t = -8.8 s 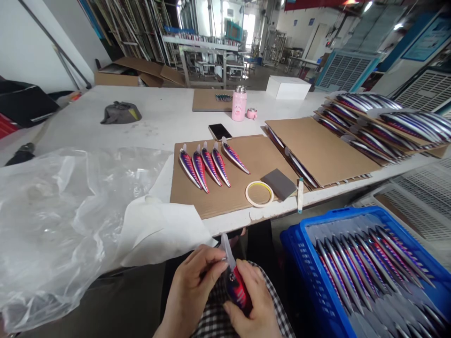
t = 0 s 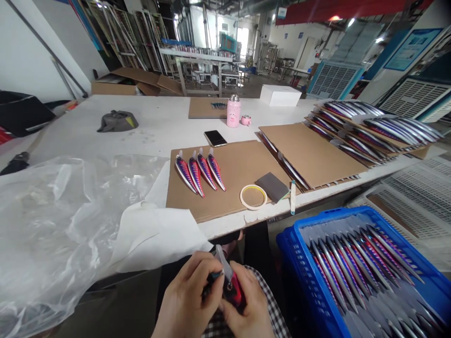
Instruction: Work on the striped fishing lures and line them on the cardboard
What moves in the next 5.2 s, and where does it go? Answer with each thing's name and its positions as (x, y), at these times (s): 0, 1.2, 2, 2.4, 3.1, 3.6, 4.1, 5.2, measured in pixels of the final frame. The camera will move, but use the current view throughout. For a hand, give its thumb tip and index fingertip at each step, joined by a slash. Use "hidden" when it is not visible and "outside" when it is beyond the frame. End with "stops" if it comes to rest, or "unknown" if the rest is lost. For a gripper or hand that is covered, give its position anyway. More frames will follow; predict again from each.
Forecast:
red and purple striped fishing lure: (230, 283) (230, 281) (226, 286) (230, 281) (228, 283) (229, 286) (228, 286) (228, 292)
left hand: (216, 275)/(220, 277) (202, 266)/(213, 269) (213, 272)/(213, 270) (221, 287)/(222, 283) (216, 282)/(216, 279) (219, 282)/(218, 281) (219, 282)/(220, 290) (217, 284)/(213, 292)
right hand: (223, 299)/(229, 266) (228, 304)/(225, 265) (227, 309)/(222, 268) (227, 295)/(221, 290) (223, 294)/(218, 275) (222, 297)/(219, 276) (220, 300)/(218, 279) (218, 308)/(214, 281)

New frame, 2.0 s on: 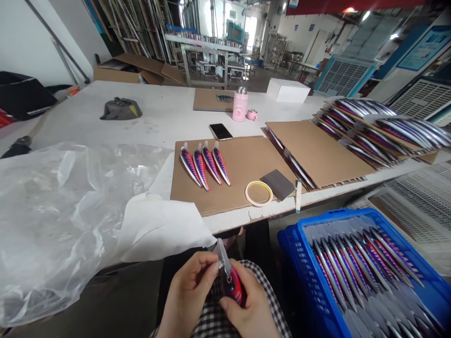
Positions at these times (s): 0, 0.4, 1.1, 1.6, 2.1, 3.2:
left hand: (218, 266)/(217, 264) (226, 281)/(226, 278) (220, 276)/(220, 273) (223, 276)/(222, 275) (223, 276)/(224, 284) (222, 278)/(217, 286)
right hand: (230, 303)/(226, 262) (231, 289)/(225, 284) (228, 288)/(222, 269) (226, 291)/(223, 270) (225, 294)/(223, 273) (223, 301)/(219, 275)

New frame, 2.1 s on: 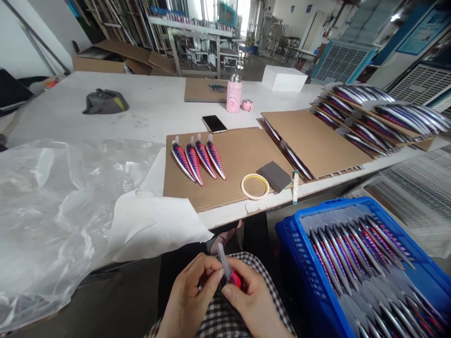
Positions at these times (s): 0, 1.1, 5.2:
left hand: (220, 271)/(221, 278) (218, 273)/(214, 281) (45, 248)/(56, 247)

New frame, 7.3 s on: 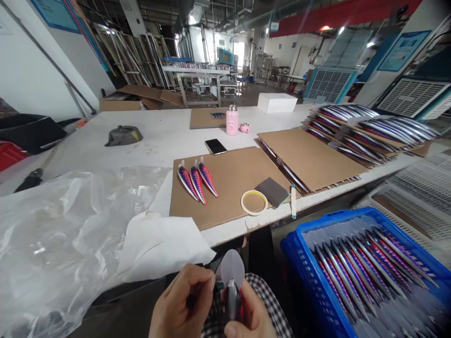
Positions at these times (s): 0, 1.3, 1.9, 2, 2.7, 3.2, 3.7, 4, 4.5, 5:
left hand: (212, 283)/(211, 287) (218, 286)/(221, 280) (214, 280)/(217, 278) (215, 285)/(215, 278) (215, 283)/(213, 278) (213, 283)/(214, 279) (213, 285)/(213, 283) (213, 286)/(212, 285) (212, 281)/(212, 292) (212, 283)/(209, 297)
right hand: (233, 335)/(226, 277) (218, 322)/(226, 274) (223, 326)/(217, 275) (223, 324)/(217, 275) (226, 325)/(222, 276) (227, 323)/(224, 277) (224, 326)/(217, 279) (223, 327)/(215, 281) (221, 322)/(219, 277) (226, 322)/(221, 279)

